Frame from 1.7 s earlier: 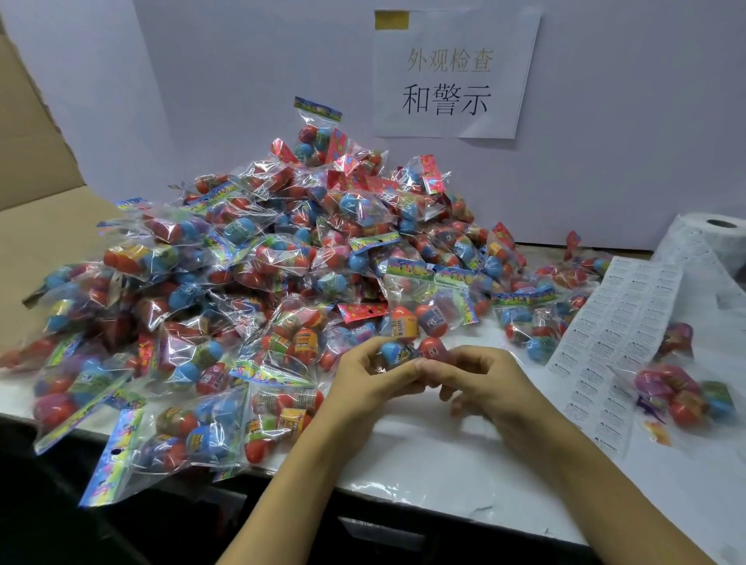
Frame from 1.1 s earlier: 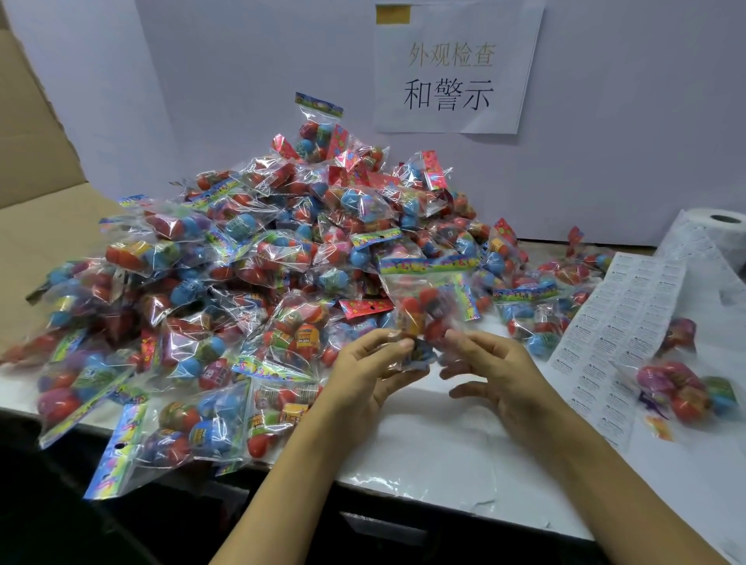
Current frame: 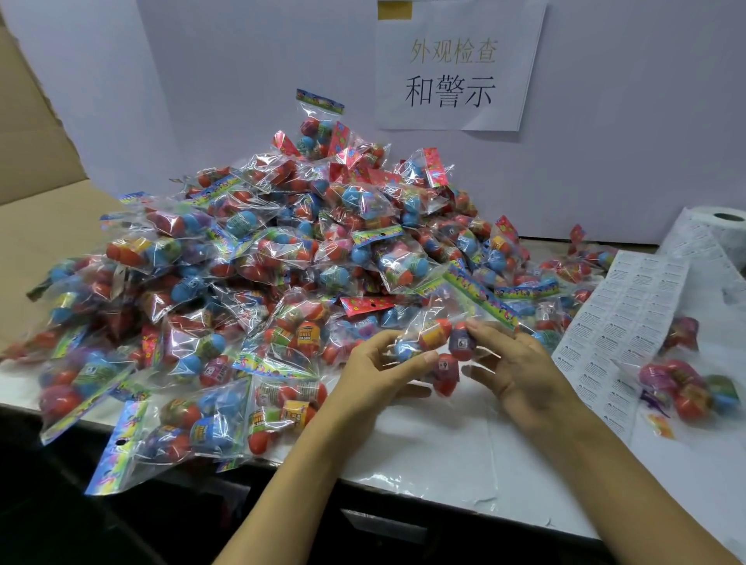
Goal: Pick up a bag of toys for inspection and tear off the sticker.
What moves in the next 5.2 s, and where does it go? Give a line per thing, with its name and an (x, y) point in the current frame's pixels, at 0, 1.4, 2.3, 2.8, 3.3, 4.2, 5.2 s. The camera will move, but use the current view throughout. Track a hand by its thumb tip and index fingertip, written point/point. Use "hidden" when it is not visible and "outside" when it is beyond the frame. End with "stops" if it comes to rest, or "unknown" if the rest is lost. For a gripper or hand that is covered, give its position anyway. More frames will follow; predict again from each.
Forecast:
clear bag of toy eggs with colorful header: (443, 335) (440, 320) (438, 328) (433, 380) (426, 399) (435, 341) (418, 374)
left hand: (435, 356)/(427, 346) (427, 349)/(408, 317) (454, 380)/(435, 311) (422, 339)/(425, 331) (419, 343)/(427, 351) (433, 357)/(412, 334) (420, 351)/(396, 322)
right hand: (467, 325)/(460, 327) (458, 344)/(447, 318) (465, 331)/(465, 304) (447, 332)/(445, 327) (437, 354)/(436, 348) (484, 326)/(488, 314) (441, 343)/(431, 358)

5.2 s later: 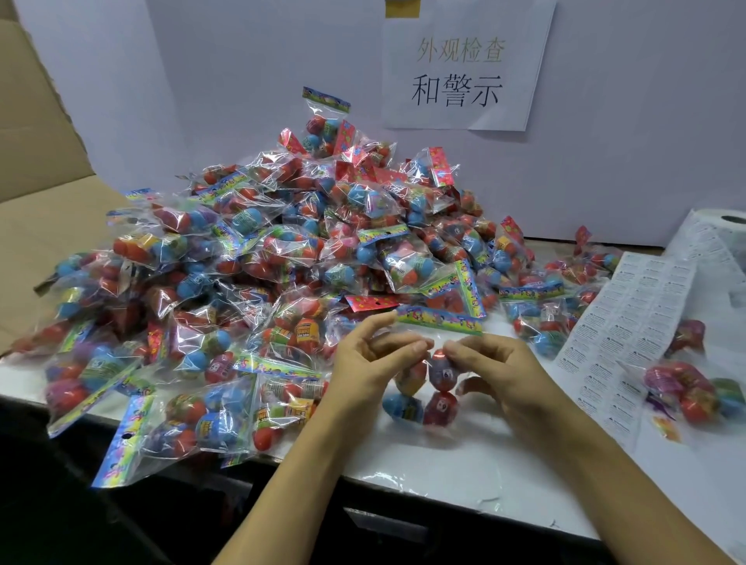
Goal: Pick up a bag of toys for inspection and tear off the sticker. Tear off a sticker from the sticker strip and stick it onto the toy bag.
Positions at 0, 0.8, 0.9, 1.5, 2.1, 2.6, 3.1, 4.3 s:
clear bag of toy eggs with colorful header: (425, 373) (439, 344) stops
long white sticker strip: (626, 335) (626, 335) (626, 335) (626, 335) (587, 318) (589, 330) (590, 326) (576, 333)
left hand: (425, 350)/(402, 320) (436, 350)/(405, 293) (432, 348)/(415, 295) (552, 404)/(513, 381) (469, 354)/(448, 330) (486, 380)/(465, 355) (488, 400)/(468, 346) (470, 383)/(459, 374)
right hand: (446, 343)/(436, 357) (480, 315)/(478, 316) (489, 311)/(485, 316) (667, 305)/(586, 313) (530, 320)/(513, 320) (499, 339)/(491, 337) (513, 345)/(503, 339) (473, 378)/(472, 381)

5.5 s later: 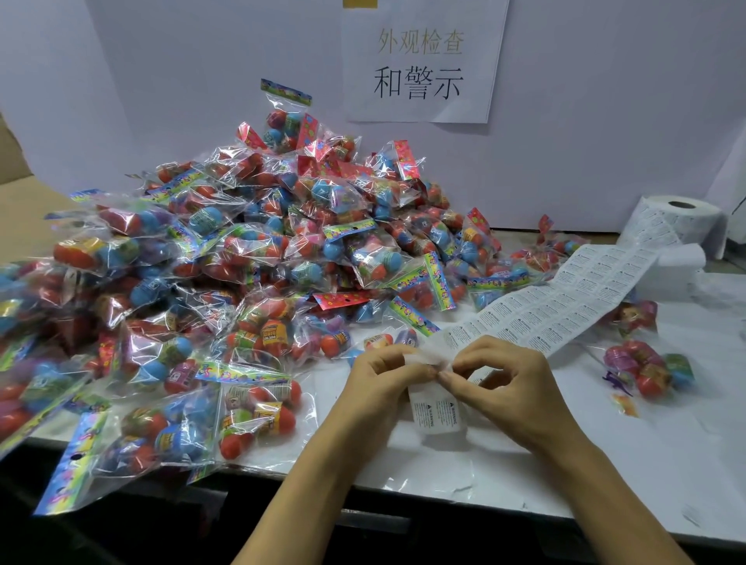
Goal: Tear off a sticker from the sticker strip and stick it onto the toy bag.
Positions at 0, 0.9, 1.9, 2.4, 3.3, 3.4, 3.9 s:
clear bag of toy eggs with colorful header: (390, 339) (390, 339) (390, 339) (390, 339) (393, 344) (395, 345) (404, 311)
long white sticker strip: (536, 318) (538, 319) (552, 327) stops
small white printed sticker: hidden (443, 375) (450, 355) (442, 353) (463, 334) (462, 335) (480, 299)
left hand: (437, 374)/(446, 367) (442, 386)/(440, 371) (446, 339)/(461, 367) (431, 347)/(442, 360) (390, 334)/(364, 358) (400, 337)/(371, 362) (405, 343)/(376, 316)
right hand: (438, 377)/(448, 378) (449, 371)/(446, 382) (460, 353)/(457, 358) (445, 351)/(455, 347) (470, 350)/(471, 344) (471, 350)/(471, 344) (457, 320)/(479, 304)

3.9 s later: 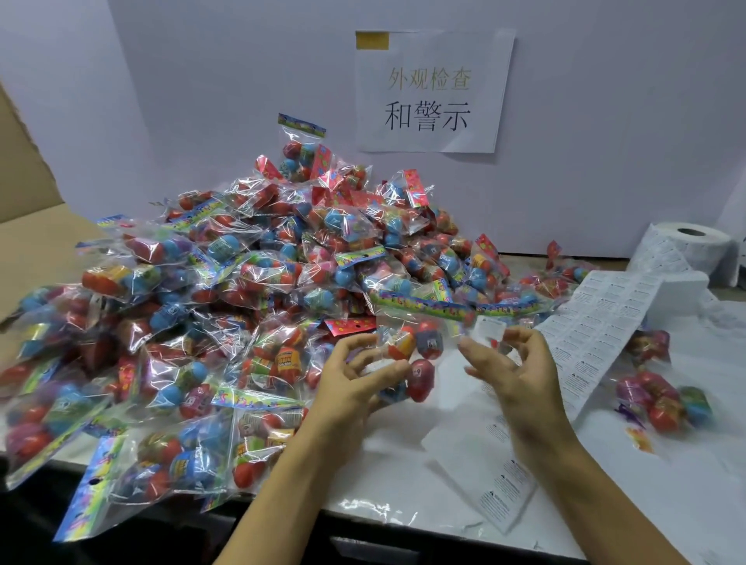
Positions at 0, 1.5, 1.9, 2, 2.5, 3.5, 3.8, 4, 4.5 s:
clear bag of toy eggs with colorful header: (414, 346) (400, 364) (380, 345) stops
small white printed sticker: (488, 330) (482, 323) (419, 358) (413, 364) (410, 369) stops
left hand: (414, 371)/(385, 344) (426, 406)/(413, 359) (395, 357)/(381, 341) (393, 354)/(382, 339) (396, 354)/(389, 338) (411, 374)/(394, 345) (401, 376)/(391, 353) (406, 374)/(388, 346) (401, 369)/(385, 339)
right hand: (466, 351)/(488, 333) (456, 328)/(487, 325) (434, 362)/(429, 369) (426, 367)/(424, 375) (420, 369)/(422, 378) (418, 353)/(417, 374) (420, 353)/(414, 376) (411, 364)/(410, 370) (412, 361)/(411, 369)

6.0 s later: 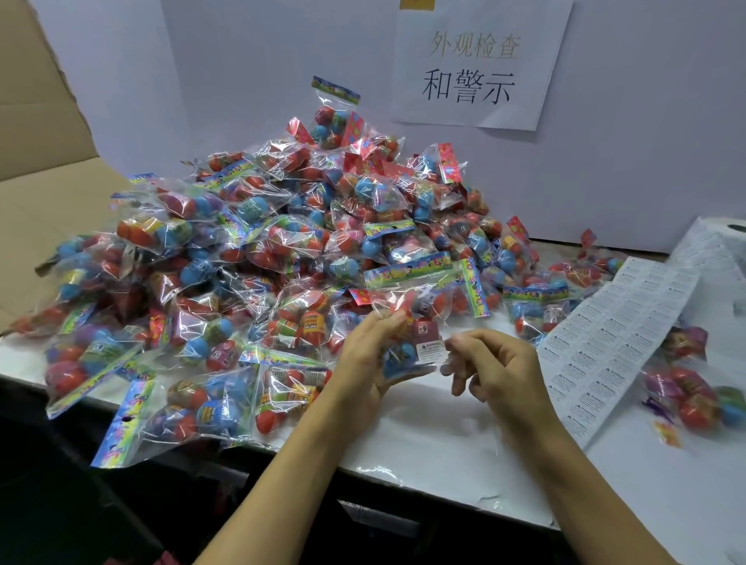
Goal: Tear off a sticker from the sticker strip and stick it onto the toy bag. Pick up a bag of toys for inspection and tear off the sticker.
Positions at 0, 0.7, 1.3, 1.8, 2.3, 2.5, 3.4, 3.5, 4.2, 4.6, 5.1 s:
clear bag of toy eggs with colorful header: (413, 319) (428, 343) (480, 378) outside outside outside hidden hidden hidden hidden hidden
small white printed sticker: (430, 351) (445, 381) (477, 417) hidden hidden hidden hidden hidden hidden hidden hidden
clear bag of toy eggs with colorful header: (344, 327) (344, 327) (344, 327) (344, 327) (344, 327) (344, 327) (395, 326) (427, 323) (438, 340) (434, 355) (464, 347)
left hand: (414, 317)/(415, 324) (424, 337)/(430, 324) (460, 357)/(445, 308) unknown
right hand: (450, 336)/(443, 350) (451, 328)/(444, 327) (479, 389)/(478, 372) unknown

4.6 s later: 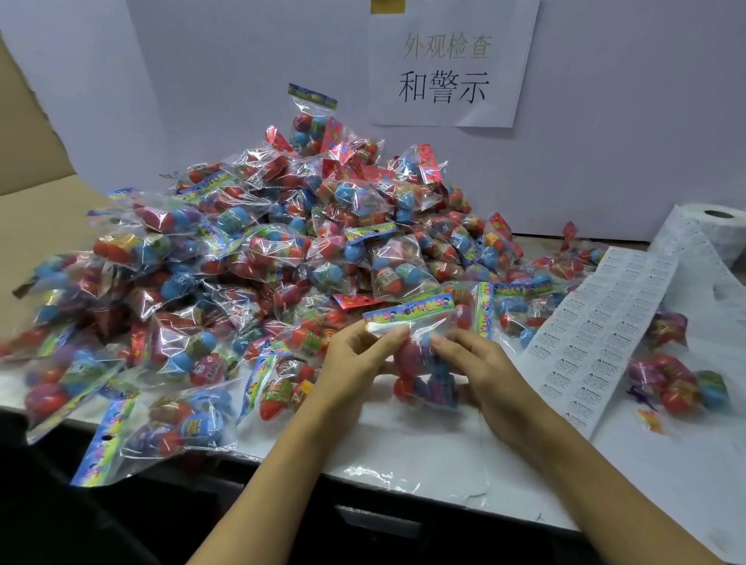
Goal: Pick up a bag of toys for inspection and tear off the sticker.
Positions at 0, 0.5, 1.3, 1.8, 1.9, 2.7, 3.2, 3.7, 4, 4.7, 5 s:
clear bag of toy eggs with colorful header: (422, 355) (450, 346) (438, 303) (439, 312) (434, 324) (420, 372) (417, 373) (410, 386) (415, 393) (414, 387) (411, 382)
left hand: (410, 331)/(410, 328) (430, 351)/(428, 351) (397, 338)/(403, 319) (382, 355)/(387, 282) (399, 357)/(395, 277) (413, 338)/(418, 335) (397, 327)/(419, 337) (410, 341)/(412, 338) (410, 332)/(405, 326) (415, 346)/(421, 350) (406, 332)/(414, 337)
right hand: (428, 332)/(418, 348) (466, 310)/(461, 323) (456, 323)/(448, 323) (458, 321)/(449, 325) (453, 325)/(444, 334) (451, 323)/(440, 325) (437, 332)/(434, 337) (427, 340)/(426, 359) (435, 341)/(430, 359) (433, 349)/(423, 349) (445, 341)/(433, 335)

